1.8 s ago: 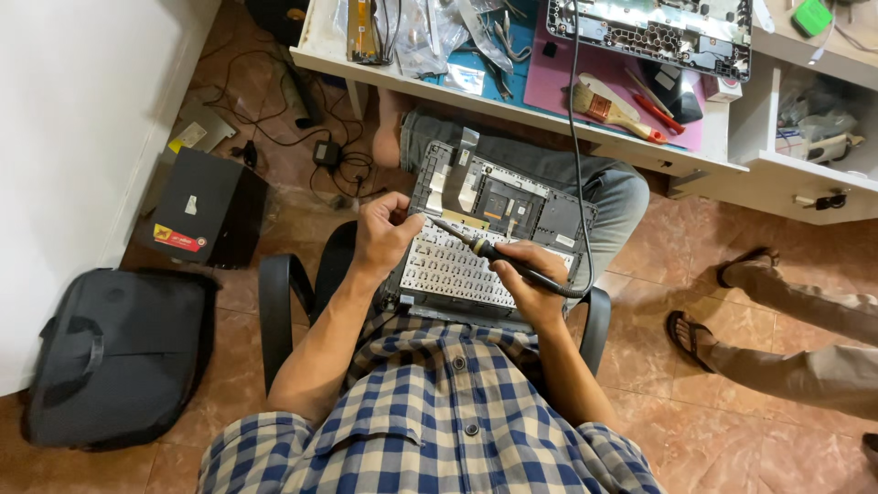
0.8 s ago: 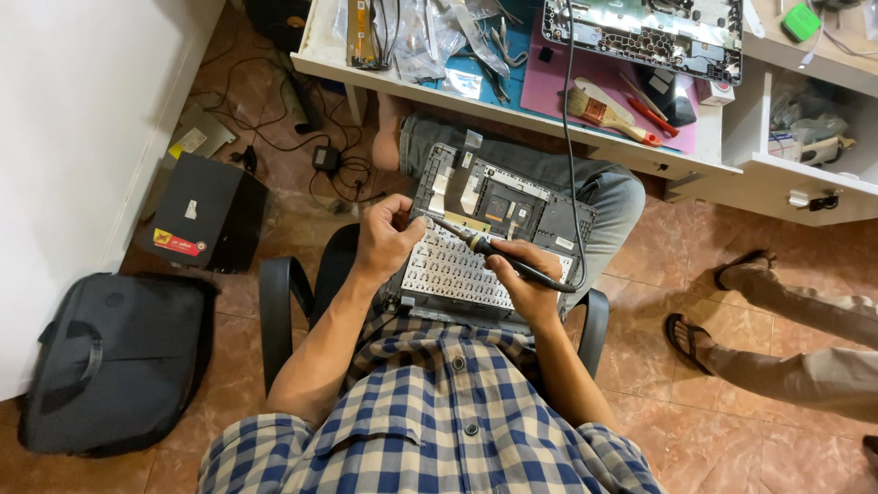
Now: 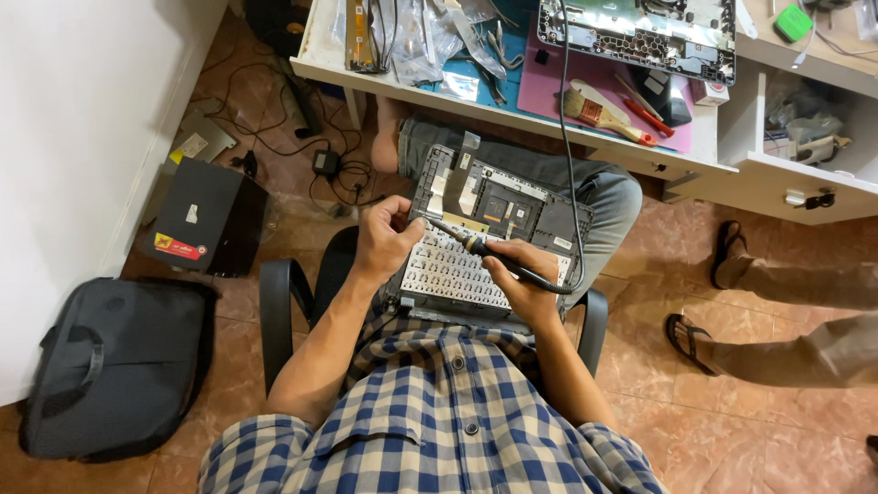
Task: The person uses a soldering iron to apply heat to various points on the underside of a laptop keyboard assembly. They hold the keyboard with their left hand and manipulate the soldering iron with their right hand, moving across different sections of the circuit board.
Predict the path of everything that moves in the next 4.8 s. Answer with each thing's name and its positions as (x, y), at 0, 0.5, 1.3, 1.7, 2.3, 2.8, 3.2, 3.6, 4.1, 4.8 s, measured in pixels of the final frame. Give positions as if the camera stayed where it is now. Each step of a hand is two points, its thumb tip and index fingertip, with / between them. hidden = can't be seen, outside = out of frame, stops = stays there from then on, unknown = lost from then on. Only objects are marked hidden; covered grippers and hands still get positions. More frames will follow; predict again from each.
black corded soldering iron: (491, 254) (518, 253) (501, 260) (499, 262) (496, 264) (501, 268) (501, 274) (501, 277) stops
left hand: (423, 224)/(422, 224) (417, 224)/(415, 224) (413, 240)/(414, 224) (413, 242)/(411, 231) (418, 247)/(410, 239) (419, 252)/(417, 229) (423, 253)/(418, 235) stops
right hand: (484, 256)/(486, 246) (515, 259)/(516, 246) (501, 266)/(504, 253) (495, 266)/(497, 253) (495, 269)/(497, 256) (498, 272)/(500, 259) (496, 280)/(499, 264) (497, 283)/(500, 267) (498, 285)/(501, 269) (505, 283)/(508, 269)

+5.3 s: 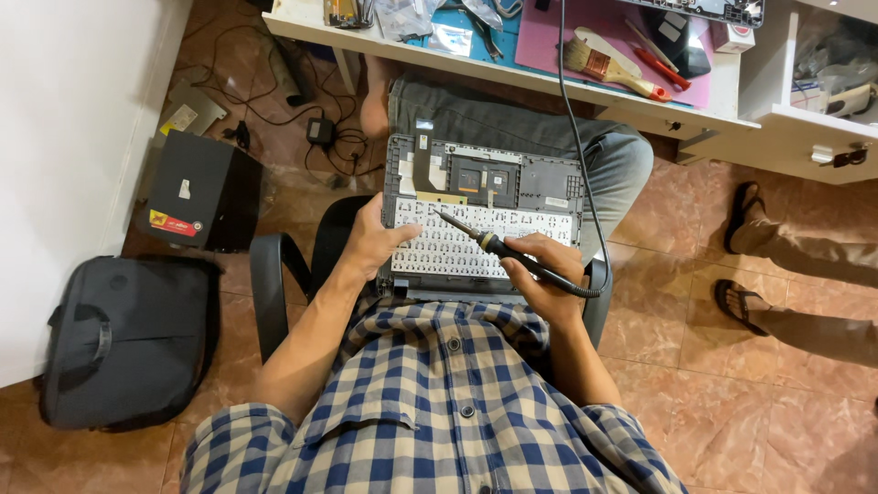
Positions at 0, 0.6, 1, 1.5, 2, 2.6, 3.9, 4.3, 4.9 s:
laptop keyboard assembly: (481, 218) (481, 219) (483, 220) (482, 220) (483, 218) (478, 187) (456, 189) (460, 180) (451, 185)
black corded soldering iron: (506, 252) (509, 252) (509, 253) (503, 255) (502, 256) (597, 256) outside (609, 7) (603, 51)
left hand: (425, 229)/(413, 210) (424, 230)/(412, 210) (413, 230)/(409, 211) (414, 234)/(411, 219) (416, 233)/(413, 216) (425, 192)/(412, 165) (446, 113)/(473, 66) (400, 49)/(326, 5) (408, 136)/(389, 134)
right hand: (502, 259)/(506, 242) (505, 260)/(508, 243) (505, 261)/(508, 244) (499, 264)/(502, 247) (499, 264)/(502, 247) (600, 270)/(599, 244) (689, 6)/outside (628, 21)/outside (628, 68)/(620, 36)

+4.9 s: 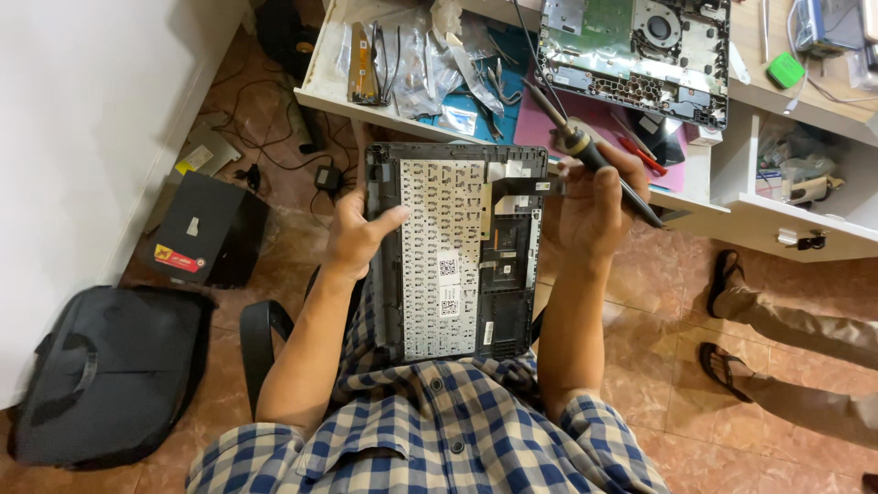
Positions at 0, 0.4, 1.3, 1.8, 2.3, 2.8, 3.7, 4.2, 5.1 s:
black corded soldering iron: (591, 155) (584, 208) (530, 255) (519, 259) (508, 261) (495, 261) (483, 259) (482, 260) (522, 253)
right hand: (612, 172)/(605, 144) (604, 227)/(598, 202) (535, 271)/(534, 247) (522, 277)/(520, 254) (510, 275)/(509, 254) (489, 272)/(492, 256) (475, 266)/(477, 255) (476, 265)/(477, 256) (521, 267)/(525, 249)

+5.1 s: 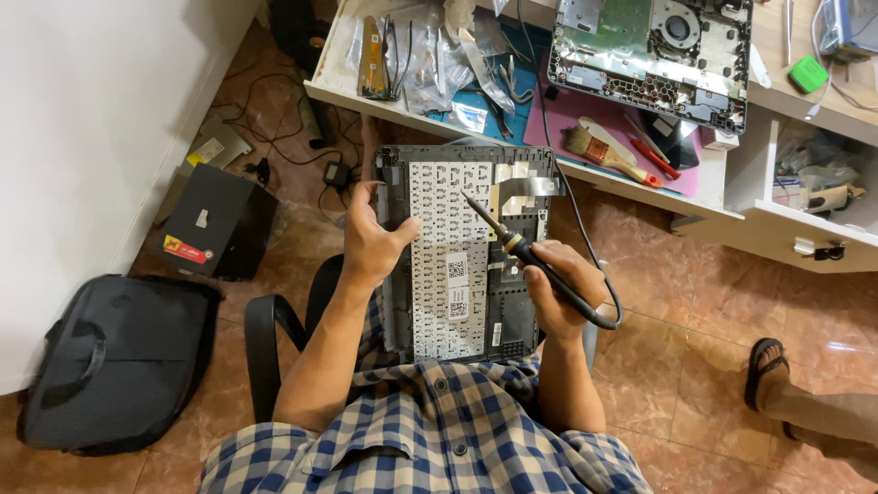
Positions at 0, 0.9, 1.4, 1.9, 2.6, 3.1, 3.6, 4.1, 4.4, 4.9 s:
black corded soldering iron: (527, 255) (525, 259) (522, 260) (524, 261) (524, 263) (517, 269) (492, 280) stops
left hand: (418, 221)/(395, 193) (419, 220)/(397, 192) (418, 218)/(399, 191) (416, 219)/(397, 192) (418, 218)/(397, 191) (424, 228)/(409, 212) (420, 231)/(401, 209) stops
right hand: (525, 269)/(530, 250) (522, 273)/(530, 255) (521, 275)/(528, 256) (523, 276)/(528, 256) (521, 276)/(529, 257) (513, 282)/(520, 264) (487, 290)/(491, 274) (482, 289)/(484, 274) (480, 285)/(482, 273) (479, 282)/(480, 270)

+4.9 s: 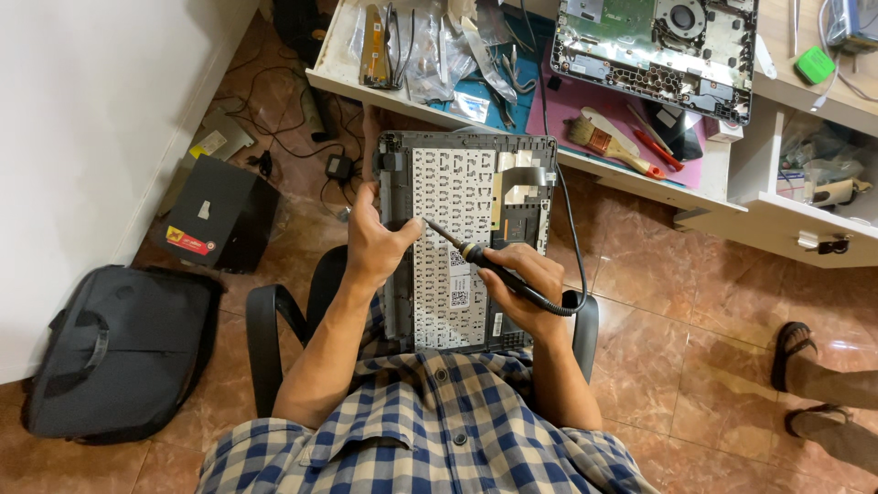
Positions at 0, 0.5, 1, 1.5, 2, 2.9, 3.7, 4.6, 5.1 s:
black corded soldering iron: (487, 263) (488, 262) (492, 264) (511, 270) (491, 270) (485, 265) (485, 266) (515, 271) (514, 274)
right hand: (480, 269)/(481, 257) (481, 266)/(480, 254) (484, 270)/(487, 258) (504, 276)/(509, 263) (483, 276)/(485, 264) (476, 271)/(478, 259) (476, 269)/(477, 259) (510, 281)/(515, 265) (508, 283)/(515, 268)

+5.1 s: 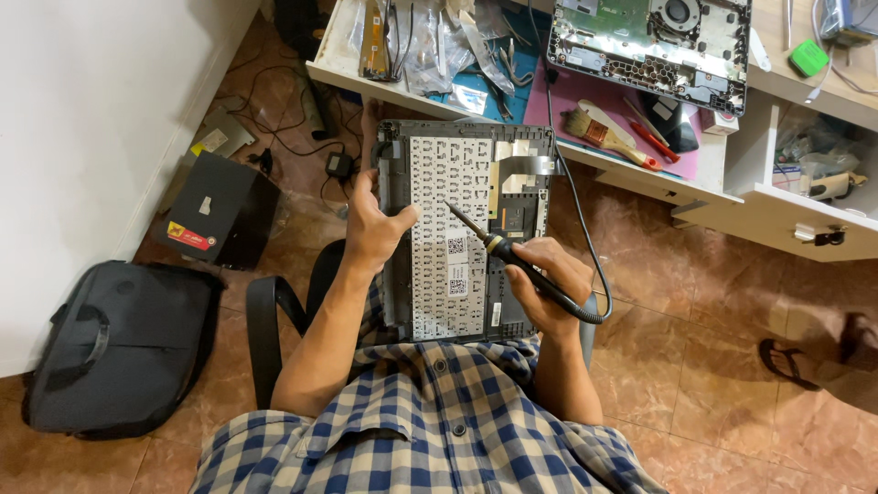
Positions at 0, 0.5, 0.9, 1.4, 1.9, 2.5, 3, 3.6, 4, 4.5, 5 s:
black corded soldering iron: (510, 257) (508, 259) (510, 263) (489, 274) (483, 275) (480, 273) (479, 274) (514, 269) stops
left hand: (419, 209)/(399, 184) (418, 208)/(394, 183) (421, 220)/(398, 196) (421, 231)/(402, 202) stops
right hand: (505, 265)/(511, 251) (505, 268)/(510, 253) (505, 270)/(510, 255) (483, 283)/(487, 269) (477, 283)/(479, 271) (473, 279)/(474, 268) (472, 279)/(473, 268) (509, 281)/(514, 266) stops

